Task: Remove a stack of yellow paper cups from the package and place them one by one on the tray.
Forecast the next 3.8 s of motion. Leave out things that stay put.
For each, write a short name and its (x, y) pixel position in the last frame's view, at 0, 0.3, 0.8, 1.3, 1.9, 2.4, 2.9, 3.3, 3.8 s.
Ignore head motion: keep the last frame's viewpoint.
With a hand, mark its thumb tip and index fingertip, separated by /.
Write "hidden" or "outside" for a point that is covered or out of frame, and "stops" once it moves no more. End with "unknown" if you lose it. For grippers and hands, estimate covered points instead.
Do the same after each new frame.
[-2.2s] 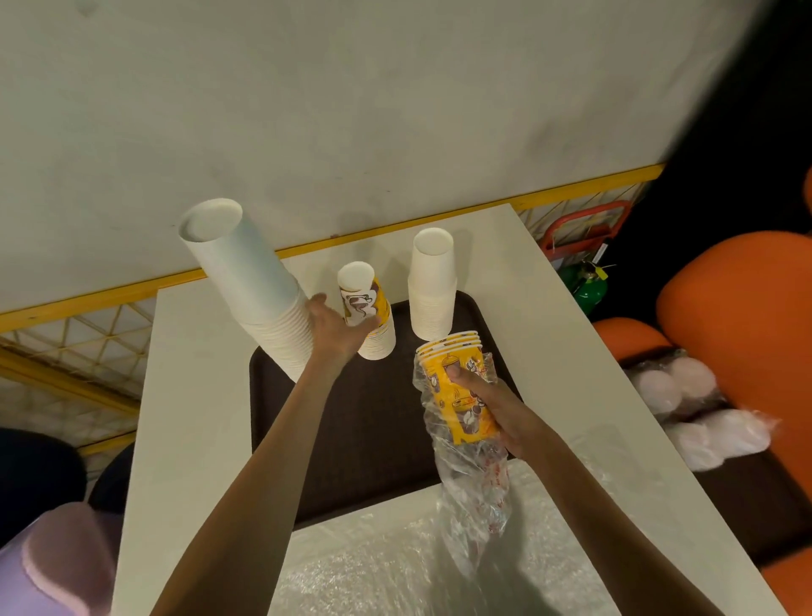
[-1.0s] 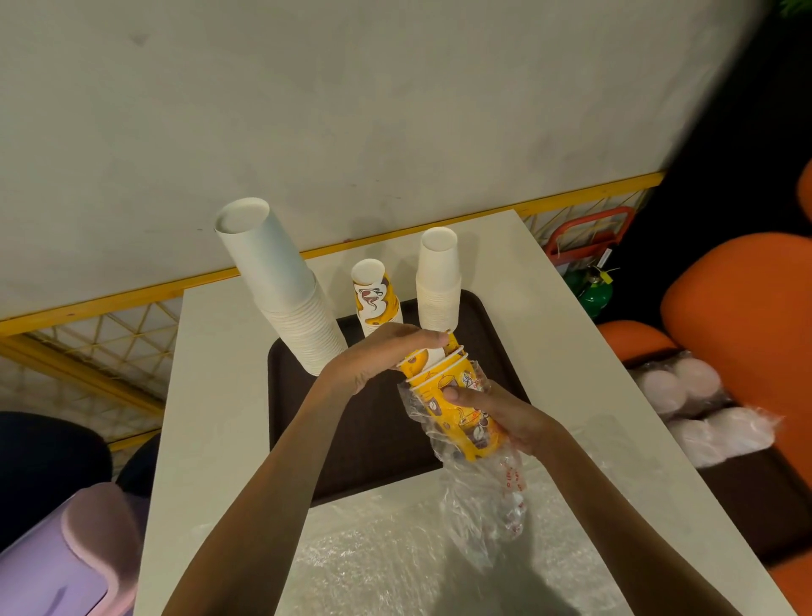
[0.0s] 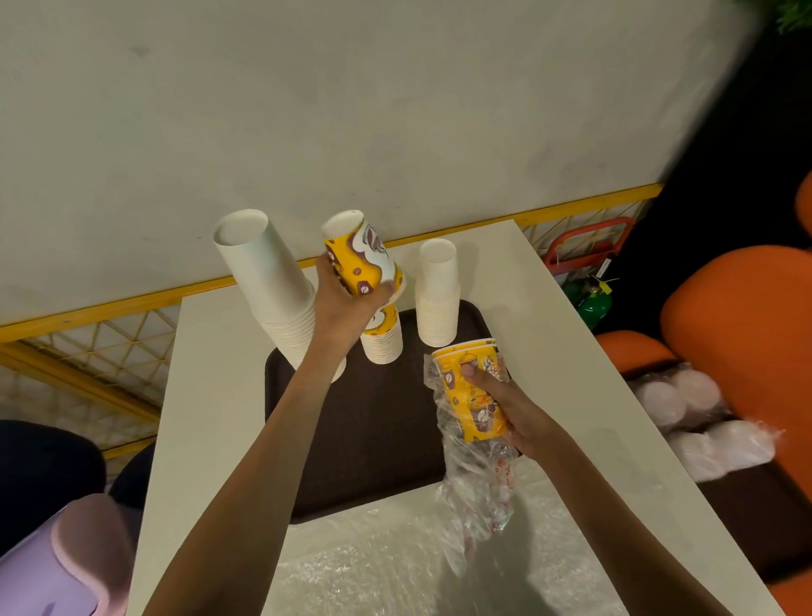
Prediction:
yellow printed paper cups: (363, 258) (365, 265) (375, 301) (375, 301) (375, 301) (375, 301) (375, 301) hidden hidden
yellow printed paper cups: (473, 391) (474, 392) (462, 401) (461, 421) (443, 379) (407, 329) (357, 243) (372, 297) (372, 297)
clear plastic sleeve with red print: (475, 467) (477, 465) (469, 476) (478, 498) (487, 475) (474, 454) (468, 439) (466, 440) (467, 454)
left hand: (392, 282)/(347, 251) (391, 287)/(344, 261) (405, 346)/(394, 350) (460, 379)/(458, 367) (427, 386)/(421, 349) (421, 355)/(405, 321) (390, 262)/(345, 241) (397, 327)/(341, 313) (481, 399)/(427, 366)
right hand: (461, 367)/(455, 363) (461, 368)/(455, 366) (450, 384)/(438, 376) (433, 409)/(430, 394) (456, 395)/(452, 374) (445, 379)/(437, 374) (448, 357)/(444, 352) (447, 361)/(439, 358) (462, 343)/(450, 338)

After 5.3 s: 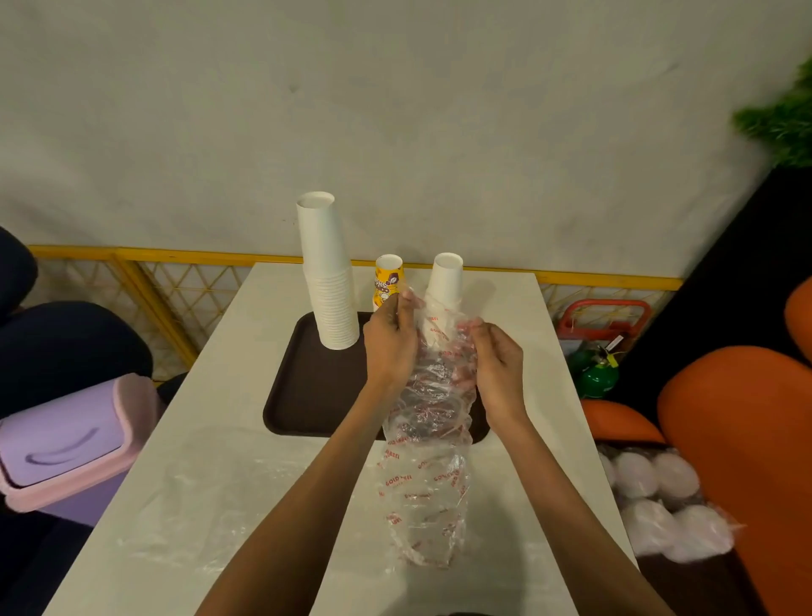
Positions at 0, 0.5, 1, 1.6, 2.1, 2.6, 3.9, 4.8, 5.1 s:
clear plastic sleeve with red print: (429, 425) (423, 396) (426, 388) (431, 384) (422, 382) (425, 400) (412, 392) (358, 433) (368, 459)
left hand: (405, 287)/(425, 306) (400, 308)/(399, 324) (409, 315)/(408, 325) (421, 321)/(417, 331) (371, 297)/(386, 320) (392, 333)/(401, 352) (365, 334)/(372, 343) (307, 397)/(320, 436) (334, 395)/(340, 420)
right hand: (478, 317)/(458, 329) (481, 317)/(481, 328) (450, 297)/(465, 297) (444, 294)/(441, 297) (468, 294)/(470, 296) (456, 332)/(444, 334) (451, 351)/(452, 372) (383, 439)/(377, 478) (391, 453)/(388, 483)

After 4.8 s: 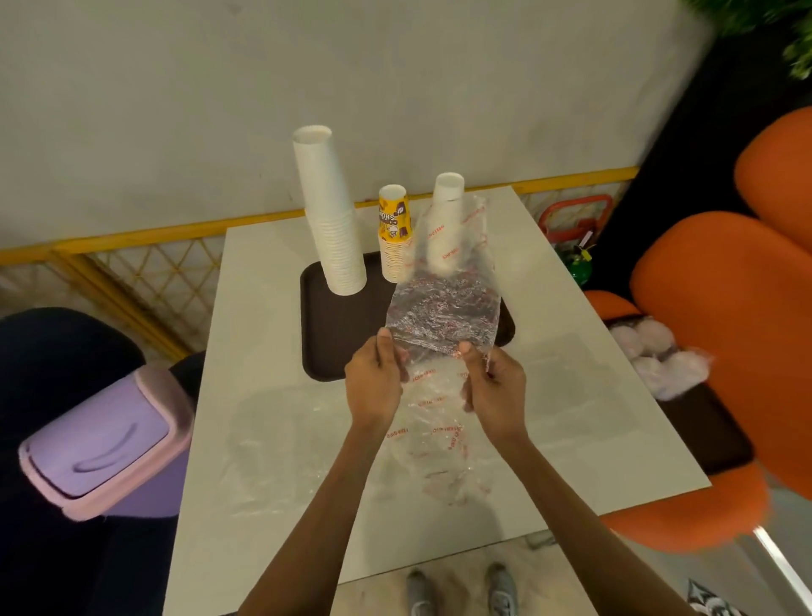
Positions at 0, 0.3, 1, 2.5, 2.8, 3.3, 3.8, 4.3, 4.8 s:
clear plastic sleeve with red print: (440, 345) (458, 364) (484, 407) (467, 428) (468, 412) (472, 395) (453, 388) (452, 387) (452, 379)
left hand: (381, 327)/(404, 358) (408, 318)/(417, 340) (435, 380)/(445, 406) (428, 366)/(436, 403) (425, 355)/(431, 362) (435, 375)/(448, 390) (408, 376)/(419, 386) (408, 398)/(410, 411) (391, 405)/(404, 419)
right hand: (465, 344)/(470, 377) (478, 353)/(487, 376) (524, 329)/(521, 343) (494, 377)/(484, 371) (500, 377)/(489, 371) (519, 357)/(502, 361) (482, 389)/(470, 412) (480, 385)/(477, 397) (483, 405)/(476, 414)

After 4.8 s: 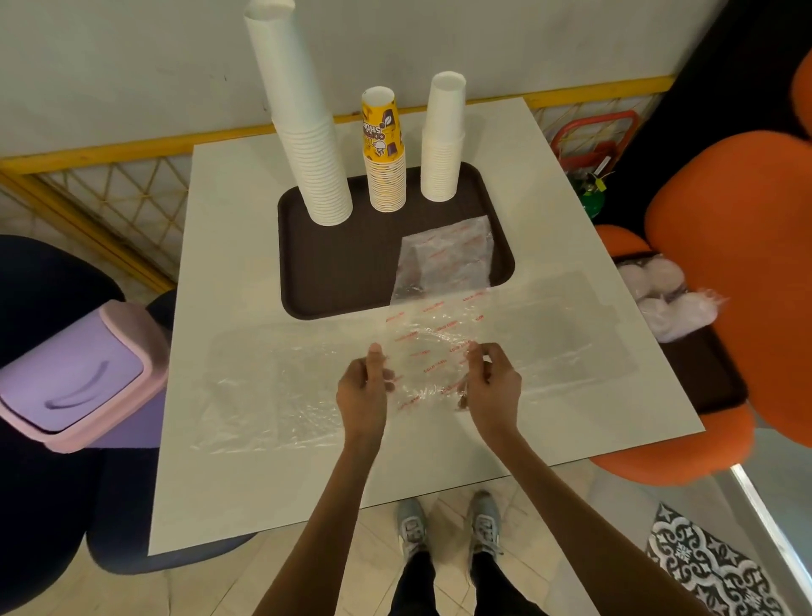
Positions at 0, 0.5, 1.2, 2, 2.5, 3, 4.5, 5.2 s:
clear plastic sleeve with red print: (439, 319) (435, 319) (427, 312) (412, 326) (447, 346) (453, 351) (483, 357) (443, 359)
left hand: (372, 346)/(386, 361) (379, 368)/(384, 375) (339, 375)/(355, 379) (304, 380)/(318, 375) (299, 371)/(308, 371) (295, 362)/(298, 364) (335, 364)/(313, 343) (425, 323)/(413, 309)
right hand: (472, 347)/(464, 356) (469, 345)/(465, 349) (430, 350)/(430, 350) (489, 252)/(477, 262) (469, 365)/(462, 389) (428, 398)/(436, 400) (369, 360)/(372, 335) (457, 321)/(450, 307)

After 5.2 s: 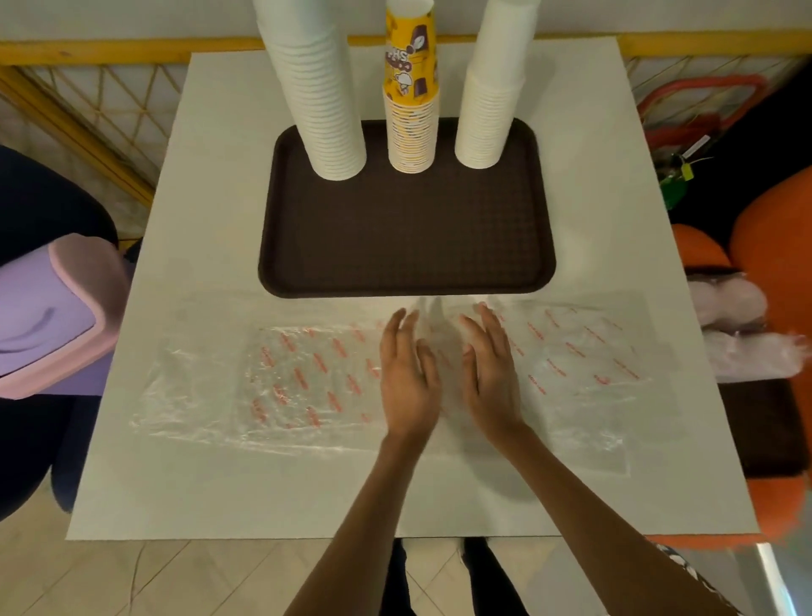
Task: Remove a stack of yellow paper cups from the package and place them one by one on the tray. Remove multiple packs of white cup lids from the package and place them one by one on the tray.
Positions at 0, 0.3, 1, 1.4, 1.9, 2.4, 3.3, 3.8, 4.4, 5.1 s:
clear plastic sleeve with red print: (447, 365) (439, 369) (424, 374) (428, 368) (437, 370) stops
wrapped pack of white cup lids: (723, 356) (723, 356) (723, 356) (723, 356) (723, 356) (723, 356) (723, 356) (752, 361) (784, 235) (487, 221)
left hand: (425, 335)/(414, 310) (477, 351)/(470, 330) (494, 342)/(474, 321) (499, 342)/(476, 321) (544, 340)/(508, 308) (704, 355)/(687, 313) (752, 380)/(723, 316) (777, 377)/(749, 325) outside/(764, 165) (533, 217)/(478, 161)
right hand: (467, 336)/(464, 313) (495, 337)/(488, 320) (541, 347)/(541, 312) (562, 337)/(570, 305) (615, 326)/(604, 310) (753, 347)/(733, 340) (758, 380)/(732, 371) (769, 390)/(734, 387) (795, 262)/(793, 234) (503, 236)/(536, 189)

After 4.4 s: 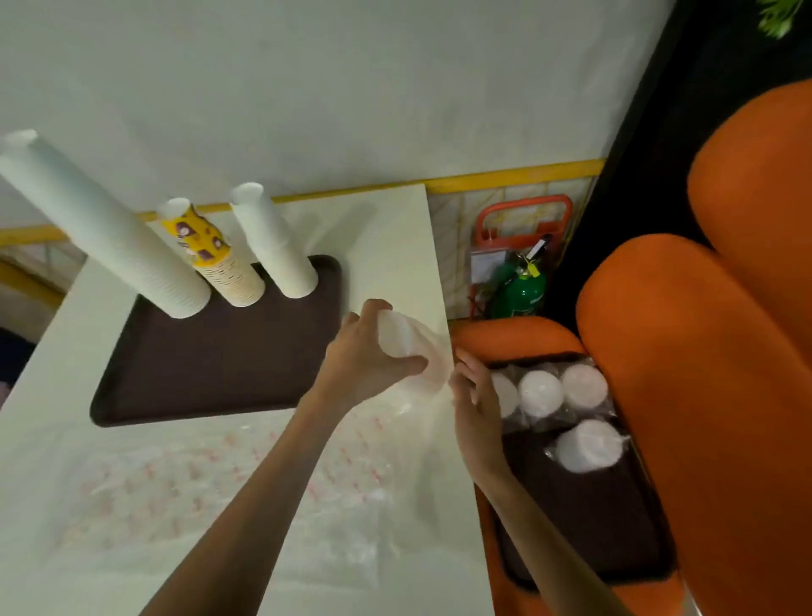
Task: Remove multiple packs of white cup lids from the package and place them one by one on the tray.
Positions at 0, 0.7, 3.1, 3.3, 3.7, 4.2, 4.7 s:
wrapped pack of white cup lids: (409, 356) (246, 353) (250, 348) (246, 348) (239, 351) (240, 349) (249, 355)
left hand: (425, 356)/(391, 302) (271, 347)/(245, 303) (209, 318)/(239, 332) (225, 328)/(260, 347) (189, 320)/(216, 325) (186, 314)/(231, 329) (188, 334)/(242, 336)
right hand: (452, 371)/(454, 347) (238, 367)/(276, 324) (250, 326)/(277, 336) (230, 323)/(256, 329) (268, 320)/(281, 318) (257, 326)/(265, 329) (277, 342)/(271, 341)

